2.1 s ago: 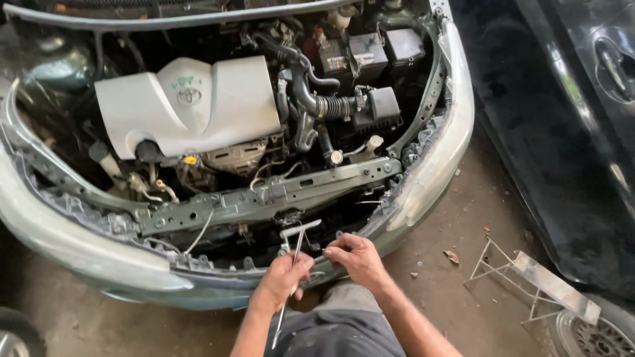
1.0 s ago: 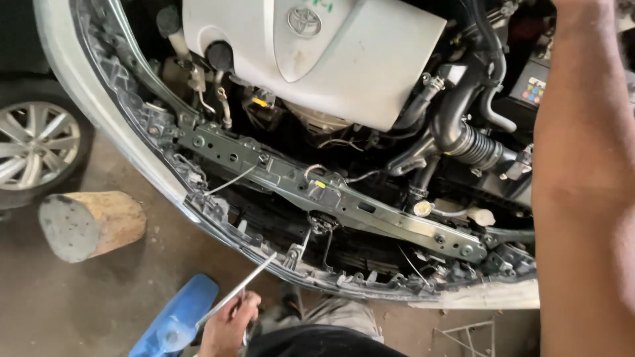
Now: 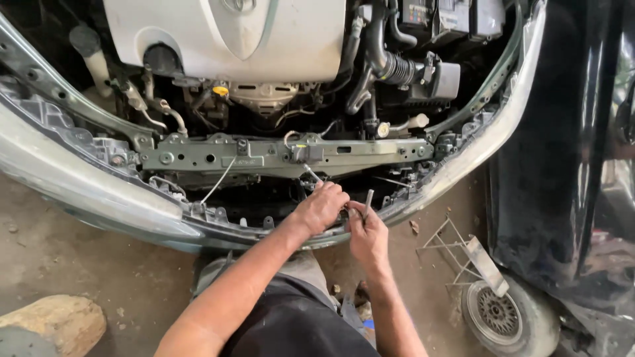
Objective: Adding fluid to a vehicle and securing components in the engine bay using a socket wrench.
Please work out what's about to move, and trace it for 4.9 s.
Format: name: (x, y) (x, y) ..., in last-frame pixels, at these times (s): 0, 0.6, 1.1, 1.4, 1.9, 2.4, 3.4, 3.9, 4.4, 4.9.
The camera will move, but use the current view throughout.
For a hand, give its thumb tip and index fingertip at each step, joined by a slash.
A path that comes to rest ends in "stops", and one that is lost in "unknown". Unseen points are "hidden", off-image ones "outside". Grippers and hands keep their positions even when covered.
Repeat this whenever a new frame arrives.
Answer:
metal T-handle socket wrench: (342, 198) (336, 192) (347, 171) (301, 169) (336, 163) (334, 169) (327, 170) (324, 175) (332, 170) (316, 165)
left hand: (340, 208)/(342, 208) (328, 187)/(333, 184) (369, 153)/(367, 159) (306, 170)/(308, 159) (333, 172)/(332, 157) (336, 176)/(333, 167) (333, 175)/(330, 165) (323, 176)/(324, 168) (330, 173)/(329, 166) (327, 172)/(327, 165)
right hand: (353, 209)/(349, 204) (342, 185)/(331, 178) (329, 166)/(324, 173) (315, 172)/(318, 167) (320, 218)/(324, 195) (320, 209)/(328, 202) (320, 212)/(322, 199) (327, 193)/(333, 187) (323, 211)/(333, 203) (318, 183)/(325, 162)

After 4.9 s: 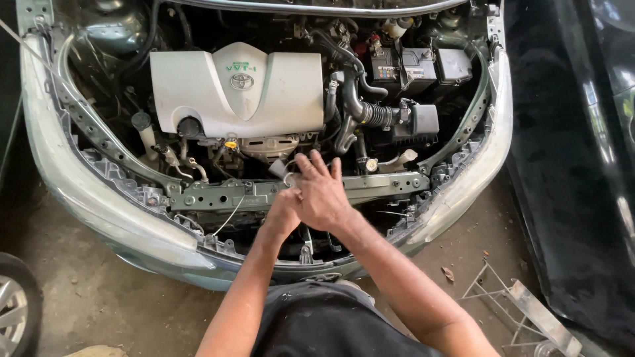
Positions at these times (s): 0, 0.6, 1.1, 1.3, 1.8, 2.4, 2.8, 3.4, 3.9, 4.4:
metal T-handle socket wrench: (296, 188) (294, 191) (233, 226) (186, 262) (114, 285) (150, 287) (153, 284) (146, 288) (168, 258) (183, 231)
left hand: (310, 197)/(311, 192) (299, 194)/(300, 190) (241, 224)/(243, 221) (189, 259)/(193, 255) (115, 283)/(123, 281) (152, 282)/(159, 281) (156, 281)/(162, 280) (148, 284)/(153, 284) (156, 230)/(169, 249) (172, 205)/(181, 221)
right hand: (289, 197)/(299, 183) (326, 188)/(329, 191) (297, 206)/(305, 207) (296, 197)/(303, 203) (292, 198)/(300, 201) (296, 199)/(298, 198) (294, 198)/(298, 198) (299, 195)/(303, 195) (311, 189)/(316, 191) (313, 188)/(318, 187)

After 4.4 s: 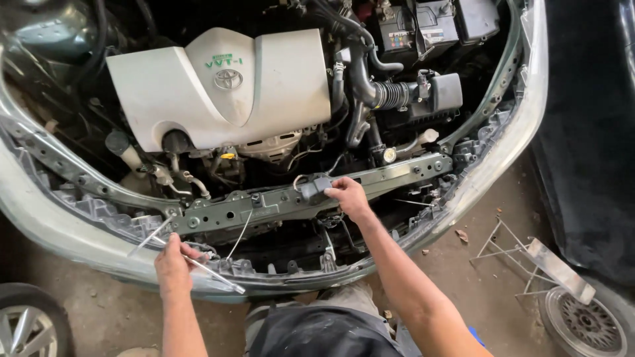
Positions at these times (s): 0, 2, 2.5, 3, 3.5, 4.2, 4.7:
metal T-handle socket wrench: (190, 261) (195, 258) (319, 193) (369, 230) (368, 226) (356, 205) (368, 206)
left hand: (172, 235)/(186, 250) (181, 228)/(192, 245) (337, 214)/(335, 213) (375, 239)/(380, 238) (373, 235)/(376, 234) (390, 167)/(385, 169) (398, 198)/(394, 202)
right hand: (326, 190)/(330, 187) (275, 44)/(277, 32) (316, 194)/(320, 184) (392, 230)/(389, 229) (386, 226)/(383, 224) (353, 191)/(341, 195) (352, 203)/(355, 221)

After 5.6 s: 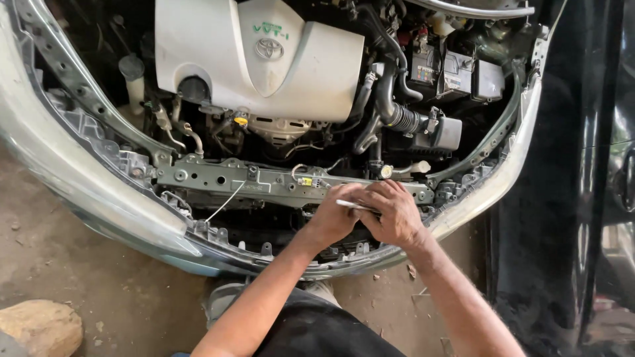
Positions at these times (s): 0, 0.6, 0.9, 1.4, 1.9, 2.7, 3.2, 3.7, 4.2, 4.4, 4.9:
metal T-handle socket wrench: (352, 205) (352, 194) (345, 185) (359, 204) (351, 182) (365, 208) (353, 212) (355, 182) (359, 185) (345, 173) (331, 191)
left hand: (360, 210)/(366, 186) (351, 197)/(359, 188) (349, 193)/(351, 194) (357, 202)/(354, 201) (349, 189)/(345, 191) (360, 208)/(361, 203) (353, 204)/(353, 201) (357, 194)/(359, 188) (348, 193)/(350, 187) (350, 187)/(345, 183) (340, 213)/(350, 206)
right hand: (360, 215)/(353, 195) (363, 184)/(375, 179) (349, 194)/(354, 175) (361, 177)/(365, 169) (368, 183)/(369, 181) (354, 178)/(364, 170) (370, 190)/(378, 186) (363, 201)/(369, 201) (333, 201)/(349, 184) (344, 215)/(352, 209) (347, 216)/(349, 204)

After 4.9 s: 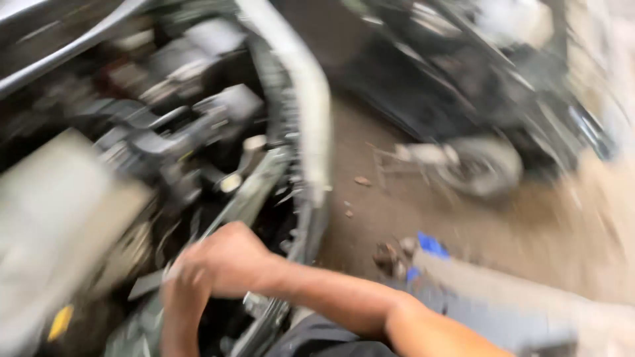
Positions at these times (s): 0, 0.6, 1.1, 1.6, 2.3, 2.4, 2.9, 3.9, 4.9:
metal T-handle socket wrench: (174, 278) (207, 263) (195, 257) (182, 256) (180, 256) (191, 261) (120, 309) outside outside
left hand: (213, 270)/(214, 254) (212, 263)/(213, 257) (204, 254)/(204, 247) (195, 253)/(196, 251) (191, 258)/(189, 252) (197, 259)/(194, 253) (148, 301)/(142, 304) outside outside
right hand: (201, 280)/(191, 271) (206, 271)/(217, 255) (199, 279)/(211, 267) (185, 281)/(200, 269) (219, 236)/(221, 227) (213, 253)/(211, 239) (195, 264)/(203, 255) (193, 255)/(200, 252) (201, 260)/(201, 255)

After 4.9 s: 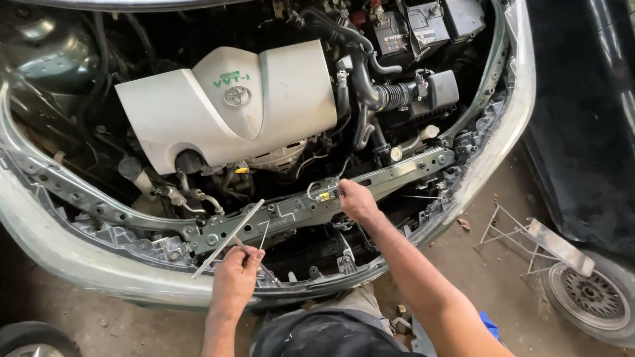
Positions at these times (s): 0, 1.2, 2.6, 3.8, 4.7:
metal T-handle socket wrench: (241, 248) (242, 265) (406, 228) (423, 226) (392, 191)
left hand: (261, 252)/(257, 253) (259, 267)/(257, 267) (333, 180)/(325, 182) (324, 185)/(316, 181) (329, 188)/(323, 181)
right hand: (340, 193)/(342, 190) (314, 30)/(315, 34) (434, 239)/(425, 238) (451, 242)/(442, 238) (418, 190)/(412, 192)

